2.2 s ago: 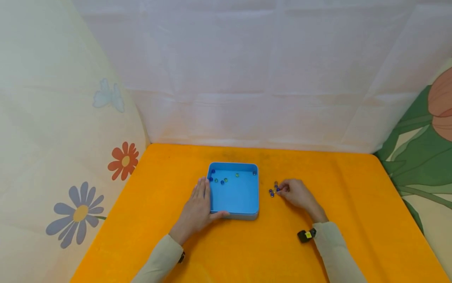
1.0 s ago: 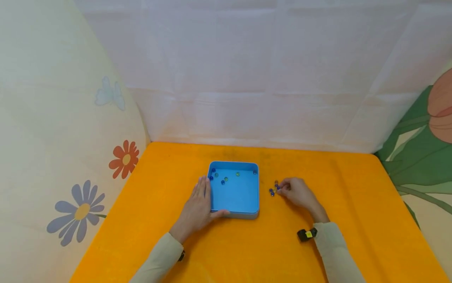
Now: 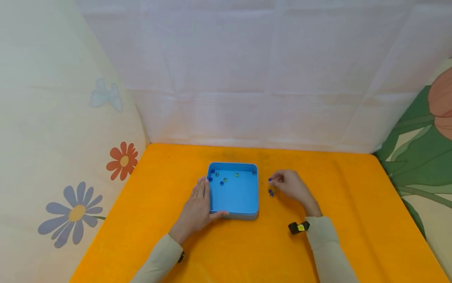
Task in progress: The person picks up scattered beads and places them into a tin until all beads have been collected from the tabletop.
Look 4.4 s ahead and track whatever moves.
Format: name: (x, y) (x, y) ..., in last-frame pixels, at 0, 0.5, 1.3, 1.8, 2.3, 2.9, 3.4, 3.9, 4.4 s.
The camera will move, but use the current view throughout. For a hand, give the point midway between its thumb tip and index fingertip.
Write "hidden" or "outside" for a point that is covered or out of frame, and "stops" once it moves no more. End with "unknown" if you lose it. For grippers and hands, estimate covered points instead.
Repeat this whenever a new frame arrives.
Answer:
dark blue glass bead: (270, 180) (264, 175) (252, 168) (245, 167) (238, 166) (234, 165) (229, 167) (231, 175) (231, 175)
right hand: (262, 182) (256, 177) (244, 171) (236, 169) (229, 168) (225, 168) stops

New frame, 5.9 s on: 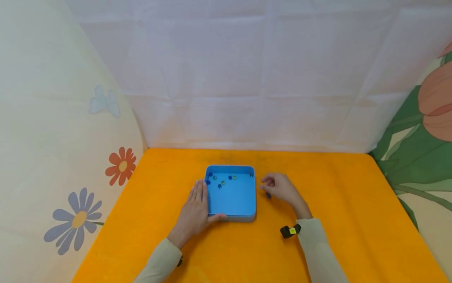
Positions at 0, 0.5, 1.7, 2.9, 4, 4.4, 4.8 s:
dark blue glass bead: (269, 196) (269, 196) (269, 196) (270, 198) (264, 187) (259, 181) (253, 176)
right hand: (253, 185) (260, 196) (261, 199) (262, 200) (256, 189) (250, 183) (244, 179)

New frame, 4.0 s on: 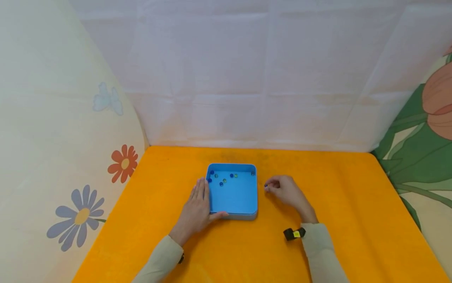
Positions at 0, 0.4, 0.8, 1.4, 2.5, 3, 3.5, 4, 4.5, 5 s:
dark blue glass bead: (266, 186) (261, 179) (255, 175) (244, 171) (234, 169) (230, 169) (228, 169) (225, 175) stops
right hand: (258, 187) (252, 182) (246, 177) (236, 174) (225, 171) (221, 171) (219, 170) (218, 169) (220, 168) (228, 168)

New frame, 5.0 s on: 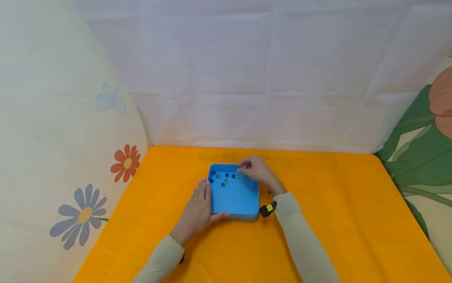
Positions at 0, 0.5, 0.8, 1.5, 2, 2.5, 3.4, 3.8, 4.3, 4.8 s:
clear greenish glass bead: hidden hidden hidden (276, 192) (276, 192) (276, 192) (276, 191) (274, 191) (271, 187) (264, 179)
right hand: (230, 168) (253, 177) (262, 186) (267, 193) (268, 195) (268, 195) (268, 196) (266, 193) (263, 188) (256, 179)

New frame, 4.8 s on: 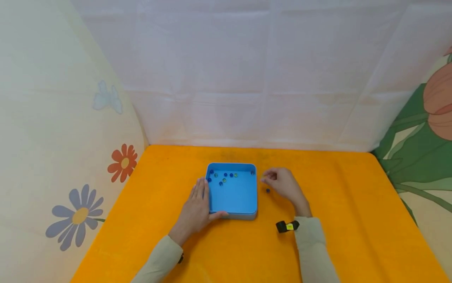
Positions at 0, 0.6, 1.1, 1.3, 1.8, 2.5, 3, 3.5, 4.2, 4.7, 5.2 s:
clear greenish glass bead: (262, 178) (246, 171) (236, 170) (233, 170) (229, 169) (223, 169) (220, 171) (219, 175) stops
right hand: (254, 178) (237, 172) (227, 172) (225, 171) (220, 171) (214, 172) (211, 172) (212, 170) (220, 169) (236, 172) (256, 182)

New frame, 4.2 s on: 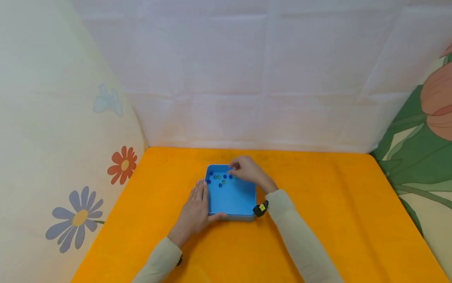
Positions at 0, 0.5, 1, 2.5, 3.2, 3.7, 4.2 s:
right hand: (220, 170) (235, 174) (255, 184) (258, 194) stops

